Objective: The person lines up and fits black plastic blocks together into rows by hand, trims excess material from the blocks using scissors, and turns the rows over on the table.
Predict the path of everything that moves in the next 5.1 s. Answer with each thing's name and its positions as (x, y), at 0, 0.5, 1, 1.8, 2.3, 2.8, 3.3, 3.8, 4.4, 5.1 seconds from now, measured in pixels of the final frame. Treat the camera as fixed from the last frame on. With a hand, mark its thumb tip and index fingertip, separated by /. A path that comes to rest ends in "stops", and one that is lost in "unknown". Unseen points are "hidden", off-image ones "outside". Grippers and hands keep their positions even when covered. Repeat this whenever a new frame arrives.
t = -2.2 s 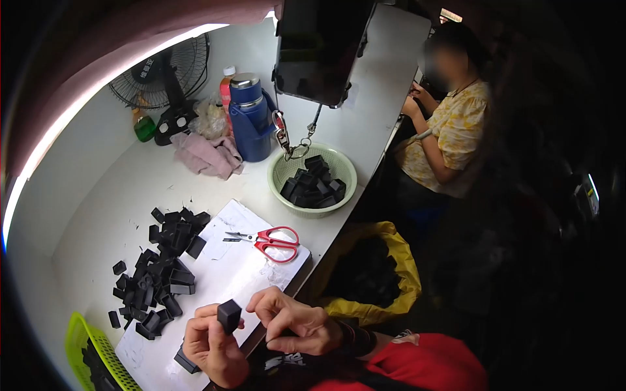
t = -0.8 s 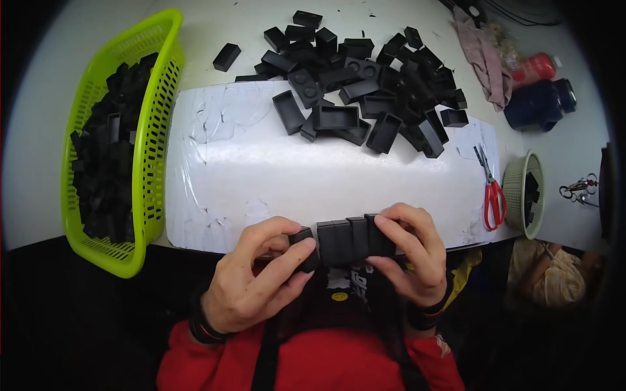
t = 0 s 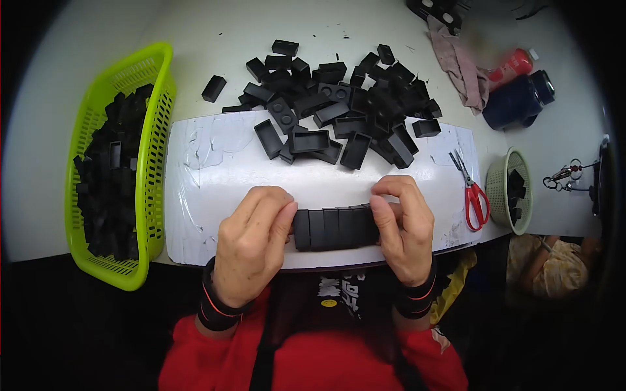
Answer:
black plastic block: (302, 230) (245, 218) hidden hidden hidden hidden hidden hidden hidden hidden
row of black plastic blocks: (343, 227) (290, 216) hidden hidden hidden hidden hidden hidden hidden hidden
row of black plastic blocks: hidden hidden hidden (333, 228) (333, 234) (356, 237) (353, 234) (350, 229) (358, 230) (335, 234)
left hand: (298, 215)/(291, 201) (295, 233)/(280, 169) (299, 163)/(314, 127) (333, 257)/(341, 202) (336, 252)/(338, 209) (351, 257)/(355, 198) (365, 253)/(367, 198) (358, 251)/(352, 197) (355, 252)/(369, 204) (325, 258)/(323, 202)
right hand: (378, 200)/(377, 193) (399, 207)/(397, 197) (358, 175)/(361, 146) (355, 262)/(374, 241) (389, 170)/(404, 140) (373, 239)/(398, 210) unknown

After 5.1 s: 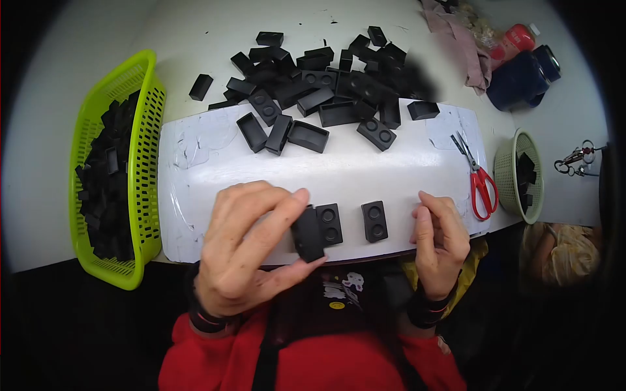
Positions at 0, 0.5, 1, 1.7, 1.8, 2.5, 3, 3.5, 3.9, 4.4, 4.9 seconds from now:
row of black plastic blocks: (317, 229) (303, 229) (345, 222) (347, 222) (348, 222) (331, 224) (327, 225) (323, 224) (329, 222) (322, 223) (304, 234)
left hand: (310, 255)/(299, 195) (308, 268)/(297, 191) (343, 245)/(349, 193) (345, 253)/(349, 185) (348, 259)/(345, 184) (307, 255)/(317, 193) (292, 262)/(274, 211) (291, 224)/(285, 205) (282, 259)/(267, 209) (306, 252)/(297, 207) (288, 262)/(296, 211)
right hand: (420, 212)/(418, 195) (402, 168)/(402, 143) (376, 227)/(390, 202) (364, 245)/(374, 187) (363, 246)/(371, 188) (360, 247)/(373, 182) (368, 249)/(378, 201) (370, 224)/(370, 204) (371, 248)/(386, 197) (349, 251)/(374, 199) (374, 243)/(346, 195)

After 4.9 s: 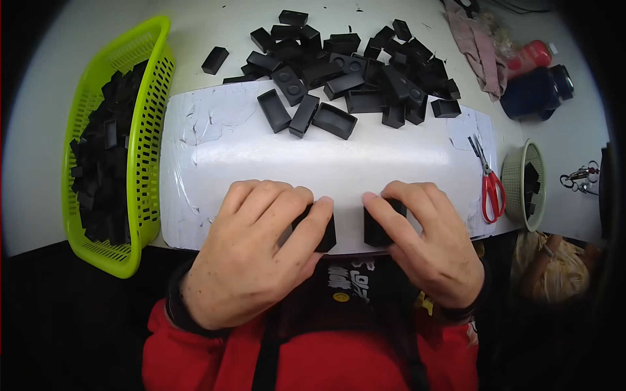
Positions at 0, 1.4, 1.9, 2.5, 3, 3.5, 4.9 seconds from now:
row of black plastic blocks: (328, 225) (365, 238) (370, 200) (147, 209) (91, 217) (221, 216) (422, 260)
left hand: (307, 254)/(326, 199) (333, 255)/(331, 234) (363, 228)/(359, 165) (183, 217)/(124, 168) (113, 220)/(67, 195) (255, 235)/(201, 169) (390, 263)/(397, 245)
right hand: (394, 237)/(378, 186) (390, 254)/(409, 225) (428, 203)/(424, 183) (428, 202)/(422, 188) (392, 84)/(386, 47) (245, 272)/(231, 171) (437, 272)/(441, 219)

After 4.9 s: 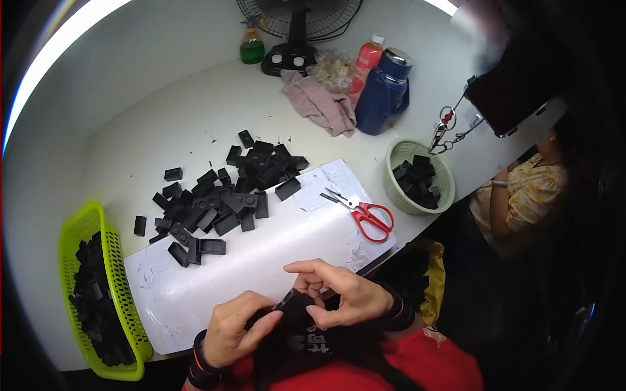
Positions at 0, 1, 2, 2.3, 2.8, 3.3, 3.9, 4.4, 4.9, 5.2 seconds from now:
black plastic block: hidden hidden (238, 305) (237, 306) (236, 305) (235, 306) (239, 302) (251, 291) (277, 277) (275, 276)
black plastic block: hidden hidden (262, 299) (256, 302) (256, 302) (256, 304) (261, 303) (274, 295) (299, 284) (297, 283)
black plastic block: hidden hidden (254, 249) (254, 249) (268, 265) (268, 288) (269, 296) hidden hidden hidden
black plastic block: (212, 246) (212, 246) (212, 246) (212, 246) (212, 246) (218, 262) (217, 304) (250, 294) (256, 298) (255, 297)
left hand: (270, 318)/(266, 306) (105, 301)/(78, 285) (245, 322)/(229, 293) (245, 321)/(230, 292) (197, 279)/(195, 270) (211, 280)/(207, 258) (224, 307)/(204, 309) (260, 319)/(251, 300) (267, 314)/(246, 283) (261, 314)/(239, 284)
right hand: (313, 310)/(288, 277) (401, 201)/(406, 184) (267, 314)/(257, 291) (273, 317)/(258, 287) (284, 278)/(262, 250) (263, 321)/(236, 288) (263, 318)/(242, 286) (270, 306)/(258, 271) (287, 292)/(292, 259) (287, 290)/(290, 257)

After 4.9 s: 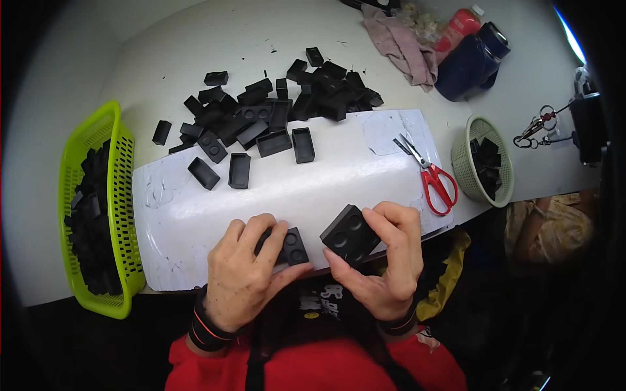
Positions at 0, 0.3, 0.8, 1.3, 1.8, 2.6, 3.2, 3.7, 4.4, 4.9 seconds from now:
black plastic block: (342, 229) (340, 227) (478, 174) hidden hidden hidden hidden hidden hidden hidden
black plastic block: (360, 242) (357, 241) (483, 182) hidden hidden hidden hidden hidden hidden hidden
black plastic block: (203, 173) (203, 173) (203, 173) (203, 173) (203, 173) (191, 210) (237, 265) (246, 253) (240, 254) (240, 254)
black plastic block: (239, 170) (239, 170) (239, 170) (232, 167) (229, 264) (249, 253) (254, 254) stops
black plastic block: (303, 145) (303, 145) (303, 145) (303, 145) (326, 246) (307, 242) (310, 244) (312, 240) stops
black plastic block: (274, 144) (274, 144) (274, 144) (274, 144) (274, 144) (313, 166) (340, 234) (335, 234) stops
left hand: (299, 268)/(285, 225) (291, 266)/(277, 225) (287, 267)/(259, 218) (236, 190)/(239, 163) (212, 258)/(229, 242) (198, 224)/(185, 201) (267, 287)/(227, 234) (280, 273)/(266, 228) (282, 277)/(268, 218) (268, 280)/(243, 224)
right hand: (337, 248)/(366, 210) (337, 245)/(364, 207) (471, 174)/(490, 161) (393, 174)/(399, 144) (326, 235)/(310, 223) (312, 180)/(307, 143) (312, 273)/(306, 223) (319, 267)/(299, 221) (324, 267)/(317, 206) (328, 264)/(326, 209)

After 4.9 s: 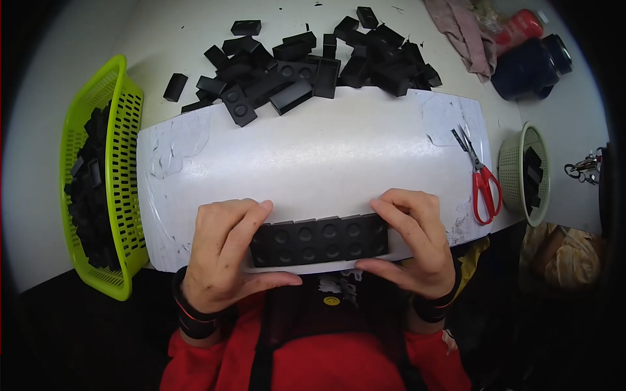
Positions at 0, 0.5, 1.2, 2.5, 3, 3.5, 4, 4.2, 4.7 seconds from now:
black plastic block: (261, 245) (258, 247) (253, 240) hidden hidden hidden (272, 242) (277, 279) (278, 259)
black plastic block: (282, 244) (281, 245) (275, 229) hidden hidden hidden (289, 242) (292, 276) (294, 256)
black plastic block: (330, 240) (325, 241) (322, 224) (317, 242) (319, 244) (320, 251) (320, 241) (322, 273) (322, 250)
black plastic block: (305, 242) (303, 242) (298, 224) (302, 243) (305, 243) (303, 251) (305, 242) (308, 274) (310, 253)
black plastic block: (353, 238) (356, 236) (355, 222) hidden hidden hidden (341, 238) (344, 269) (345, 242)
black plastic block: (376, 235) (378, 235) (374, 226) hidden hidden hidden (357, 237) (359, 266) (359, 238)
left hand: (291, 275)/(269, 211) (268, 286)/(220, 232) (251, 217)/(241, 209) (279, 277)/(285, 205) (293, 268)/(292, 223) (287, 225)/(274, 223) (291, 267)/(268, 220) (290, 298)/(277, 265) (293, 280)/(280, 272)
right hand: (362, 264)/(374, 204) (402, 239)/(412, 208) (367, 217)/(367, 194) (352, 262)/(321, 207) (337, 264)/(320, 223) (340, 231)/(334, 221) (346, 257)/(356, 226) (345, 289)/(353, 270) (348, 267)/(357, 261)

